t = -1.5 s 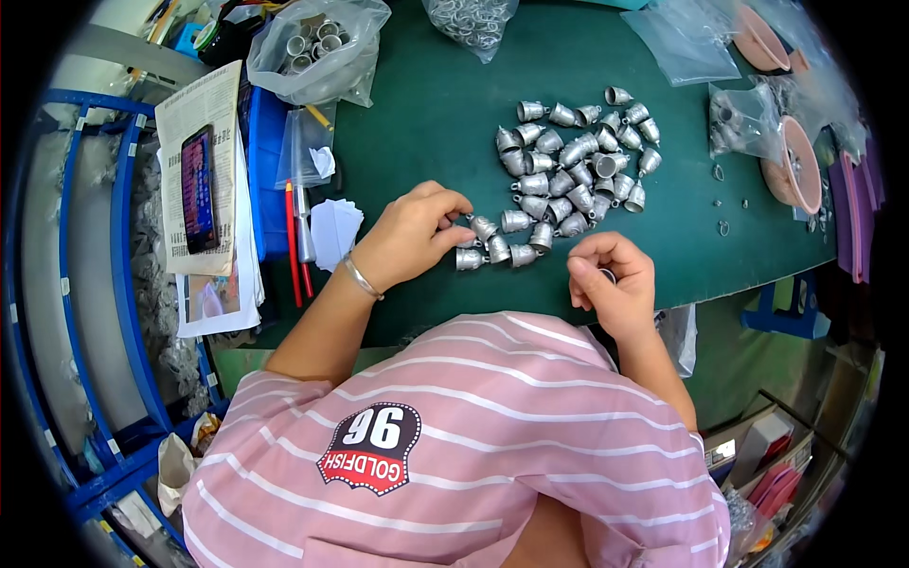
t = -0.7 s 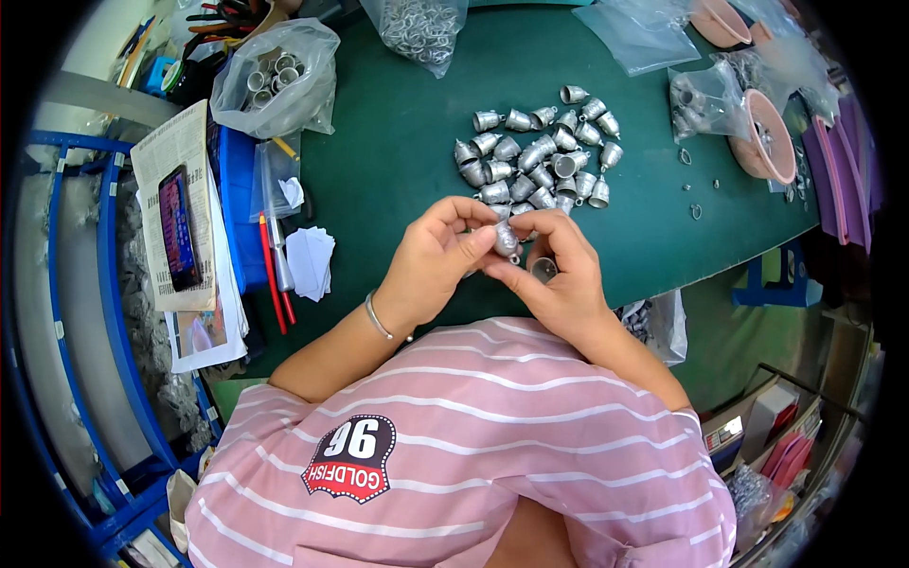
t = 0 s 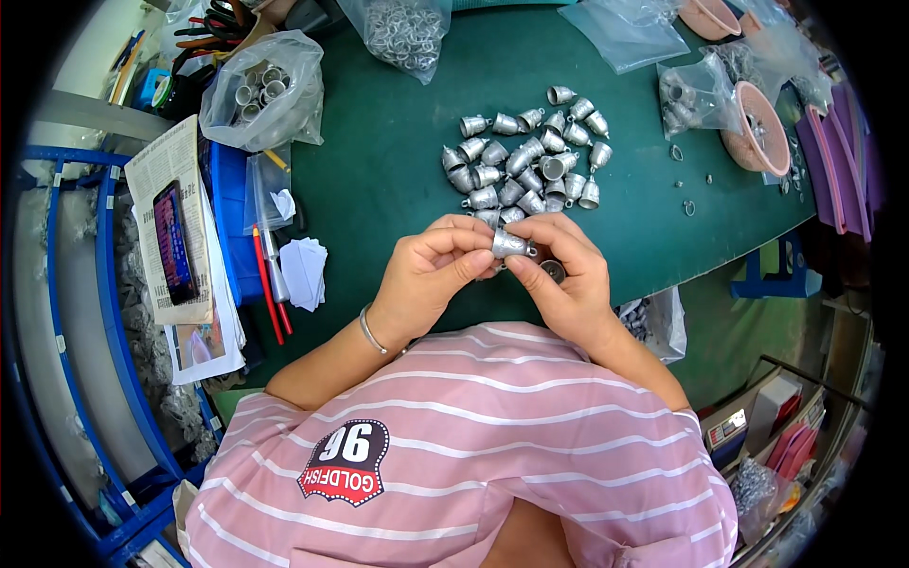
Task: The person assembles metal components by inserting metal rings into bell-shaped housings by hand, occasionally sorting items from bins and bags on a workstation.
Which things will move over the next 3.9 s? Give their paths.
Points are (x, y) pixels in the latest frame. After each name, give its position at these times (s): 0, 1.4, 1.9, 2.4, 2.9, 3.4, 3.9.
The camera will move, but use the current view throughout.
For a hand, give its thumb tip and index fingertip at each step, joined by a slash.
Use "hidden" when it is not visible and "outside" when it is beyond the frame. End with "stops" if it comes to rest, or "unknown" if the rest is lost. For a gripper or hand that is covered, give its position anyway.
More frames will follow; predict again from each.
silver metal bell housing: (510, 244) (607, 266) hidden hidden hidden hidden hidden
silver metal bell housing: (484, 269) (484, 269) (484, 273) (505, 278) (509, 280) (500, 282) (575, 267)
left hand: (486, 255)/(496, 248) (465, 258)/(458, 229) (471, 287)/(487, 252) (495, 297)/(492, 241) (494, 299)/(495, 260) (489, 297)/(487, 255) (459, 246)/(455, 216)
right hand: (512, 260)/(513, 231) (603, 288)/(604, 245) (702, 312)/(707, 308) (508, 295)/(511, 263) (516, 302)/(515, 268) (516, 291)/(513, 263) (559, 269)/(551, 246)

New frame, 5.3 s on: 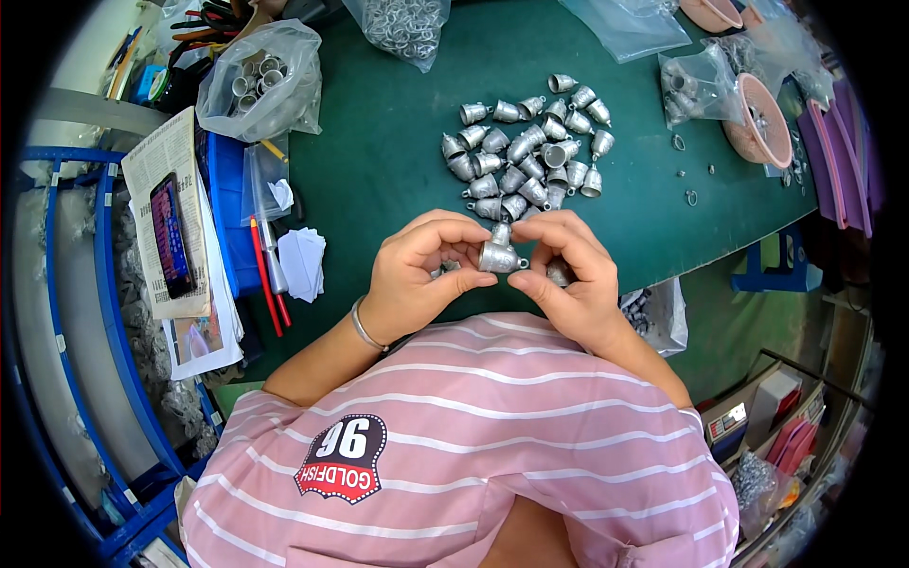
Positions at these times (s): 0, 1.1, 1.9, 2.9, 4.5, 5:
silver metal bell housing: hidden (433, 221) (513, 255) (511, 250) hidden hidden
silver metal bell housing: (500, 233) (500, 233) (500, 233) hidden (490, 243) (516, 261)
left hand: (489, 279)/(487, 237) (433, 229)/(430, 221) (488, 234)/(501, 244) (498, 270)/(497, 225) unknown
right hand: (514, 276)/(516, 237) (702, 302)/(707, 298) (510, 268)/(518, 240) (517, 264)/(527, 233) (510, 248)/(491, 229) (515, 279)/(519, 248)

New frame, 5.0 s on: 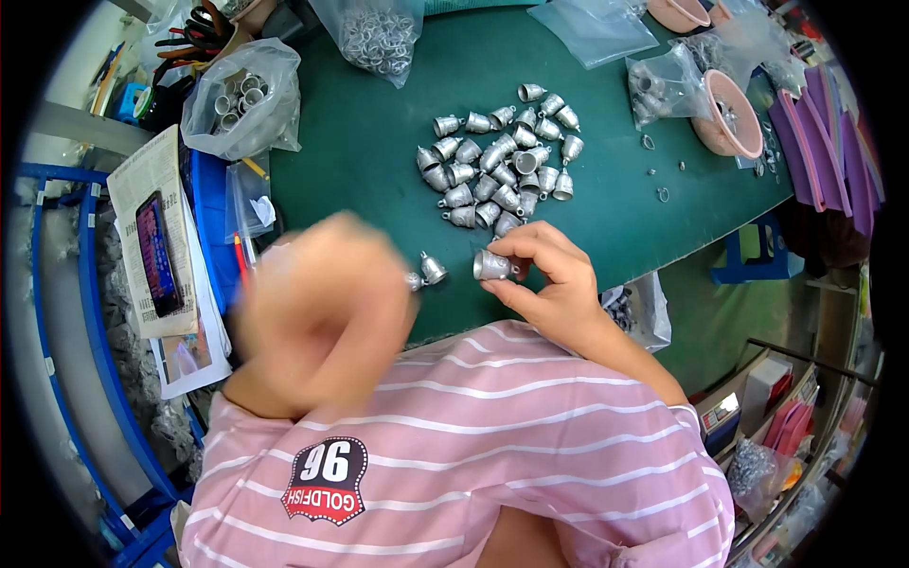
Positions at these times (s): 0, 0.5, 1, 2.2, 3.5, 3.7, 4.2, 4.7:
silver metal bell housing: (491, 266) (492, 261) (481, 261) (519, 276) (528, 268) (528, 272) hidden hidden
silver metal bell housing: (433, 268) (433, 268) (433, 268) (467, 265) (475, 258) (474, 259) (567, 253) hidden
silver metal bell housing: (412, 281) (412, 281) (412, 281) (412, 281) (412, 281) (412, 281) (412, 281) (433, 265)
left hand: (404, 307)/(410, 299) (470, 275)/(476, 240) (473, 282)/(470, 238) (445, 255)/(451, 244) (462, 278)/(464, 237) (461, 280)/(463, 239) (425, 287)/(426, 255) (425, 277)/(430, 255)
right hand: (492, 283)/(493, 252) (491, 278)/(495, 244) (494, 278)/(499, 242) (480, 280)/(475, 251) (487, 273)/(488, 242) (487, 275)/(487, 246) (571, 276)/(556, 240) (672, 313)/(672, 313)

